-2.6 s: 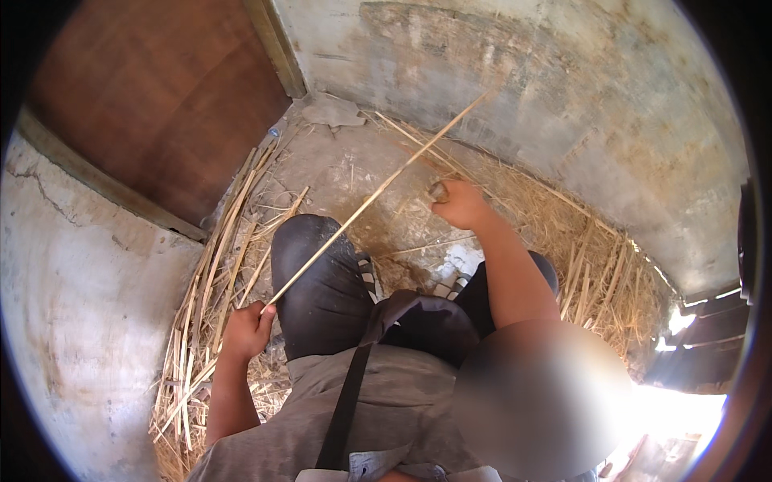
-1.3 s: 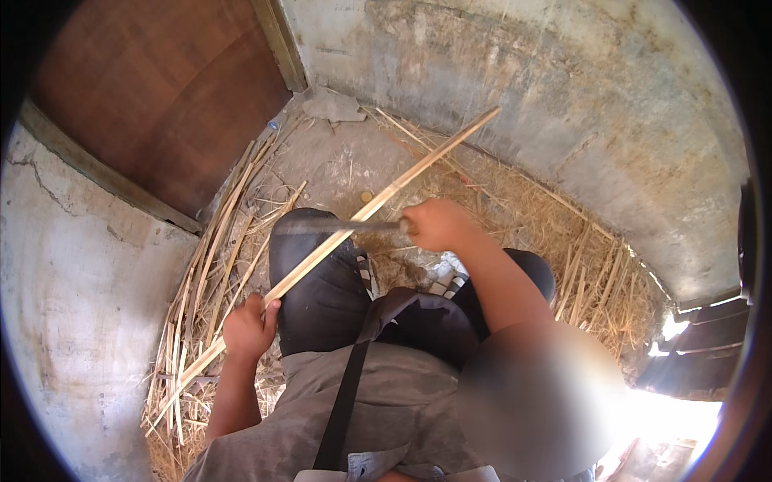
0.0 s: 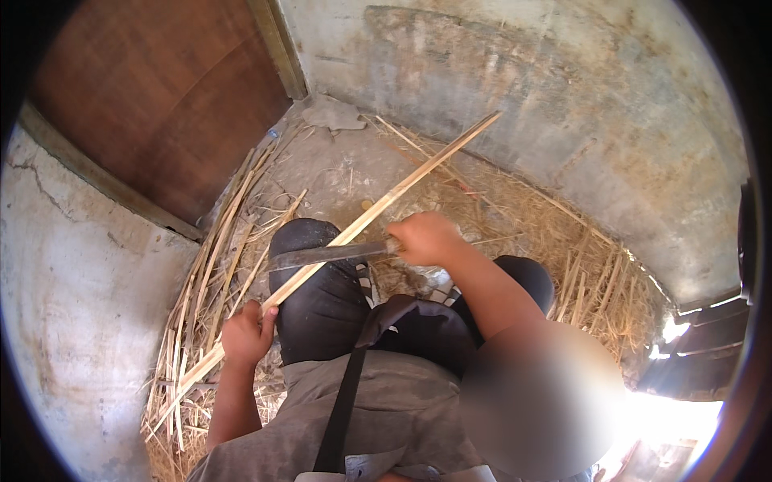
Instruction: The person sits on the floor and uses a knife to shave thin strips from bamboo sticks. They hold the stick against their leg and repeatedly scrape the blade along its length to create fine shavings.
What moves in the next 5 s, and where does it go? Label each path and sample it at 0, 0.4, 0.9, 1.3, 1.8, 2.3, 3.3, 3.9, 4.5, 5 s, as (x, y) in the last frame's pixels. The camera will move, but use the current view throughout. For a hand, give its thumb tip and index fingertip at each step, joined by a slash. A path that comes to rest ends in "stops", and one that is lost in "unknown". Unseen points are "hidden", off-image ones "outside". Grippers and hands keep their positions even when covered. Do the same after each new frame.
long pale bamboo stick: (340, 240) (340, 238) (339, 240) (338, 240) (336, 238) (338, 237) (320, 236) (316, 236) (332, 245) (325, 235)
long knife with wooden handle: (344, 252) (386, 197) (408, 179) (357, 231) (345, 241) (385, 200) (424, 178) (374, 201) (349, 239) (358, 221)
left hand: (273, 309)/(256, 318) (276, 309)/(258, 317) (273, 308)/(255, 315) (270, 311)/(253, 320) (271, 307)/(253, 316) (270, 308)/(251, 318) (249, 328)/(235, 336) (253, 326)/(241, 335) (262, 326)/(249, 339) (257, 326)/(246, 341)
right hand: (408, 242)/(404, 232) (426, 224)/(423, 215) (437, 215)/(440, 203) (413, 232)/(413, 222) (409, 242)/(408, 232) (425, 225)/(427, 213) (441, 209)/(442, 196) (418, 228)/(420, 219) (411, 236)/(413, 226) (416, 234)/(415, 223)

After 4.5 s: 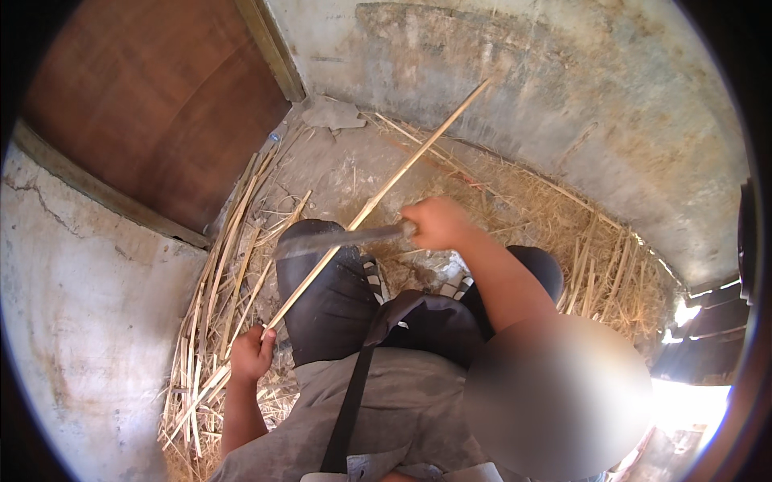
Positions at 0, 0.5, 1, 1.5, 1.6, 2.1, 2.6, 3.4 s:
long knife with wooden handle: (353, 237) (362, 219) (430, 174) (434, 166) (437, 165) (382, 207) (365, 216) (353, 236)
right hand: (415, 231)/(417, 221) (420, 229)/(419, 217) (439, 202)/(445, 191) (444, 199)/(448, 187) (447, 196)/(452, 185) (426, 222)/(428, 210) (423, 226)/(418, 213) (420, 225)/(421, 215)

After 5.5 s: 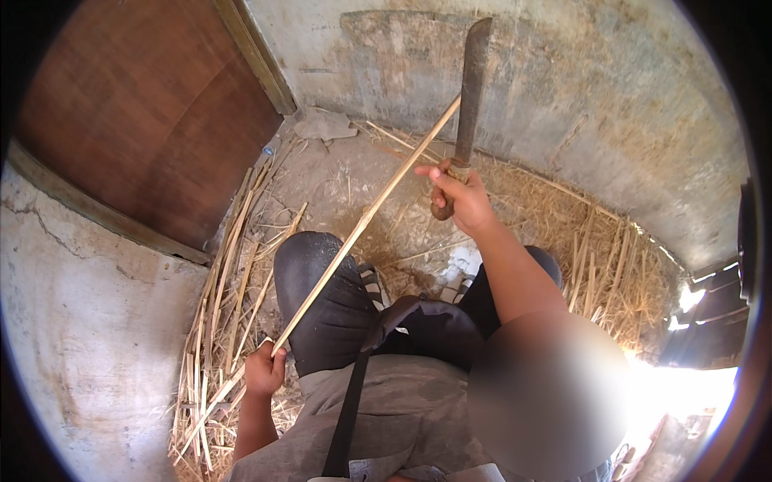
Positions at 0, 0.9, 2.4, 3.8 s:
long knife with wooden handle: (467, 123) (474, 121) (361, 233) (381, 204)
right hand: (435, 171)/(435, 175) (431, 179)/(437, 185) (418, 240)/(422, 225) (420, 224)/(423, 207)

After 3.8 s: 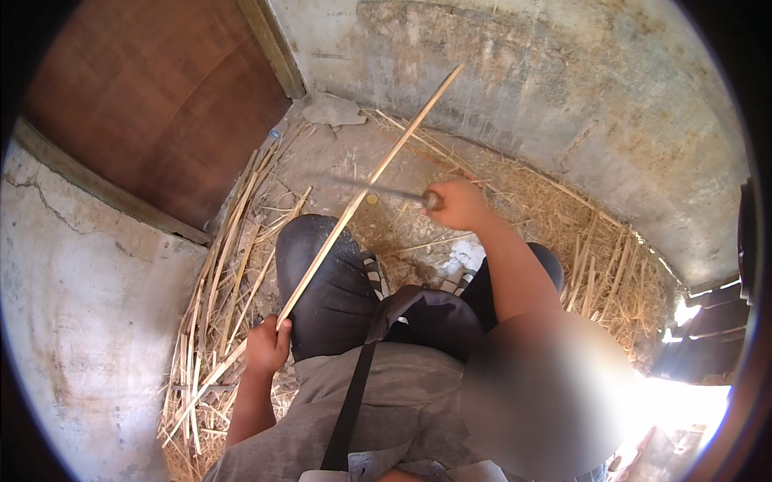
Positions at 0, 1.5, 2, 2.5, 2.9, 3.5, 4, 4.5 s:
long knife with wooden handle: (388, 190) (435, 164) (357, 224) (365, 214) (450, 158) (399, 187) (350, 220) (422, 174)
right hand: (426, 213)/(430, 197) (442, 195)/(451, 183) (413, 229)/(416, 214) (417, 229)/(417, 213) (446, 189)/(455, 179) (428, 211)/(434, 198) (410, 233)/(413, 218) (435, 203)/(440, 190)

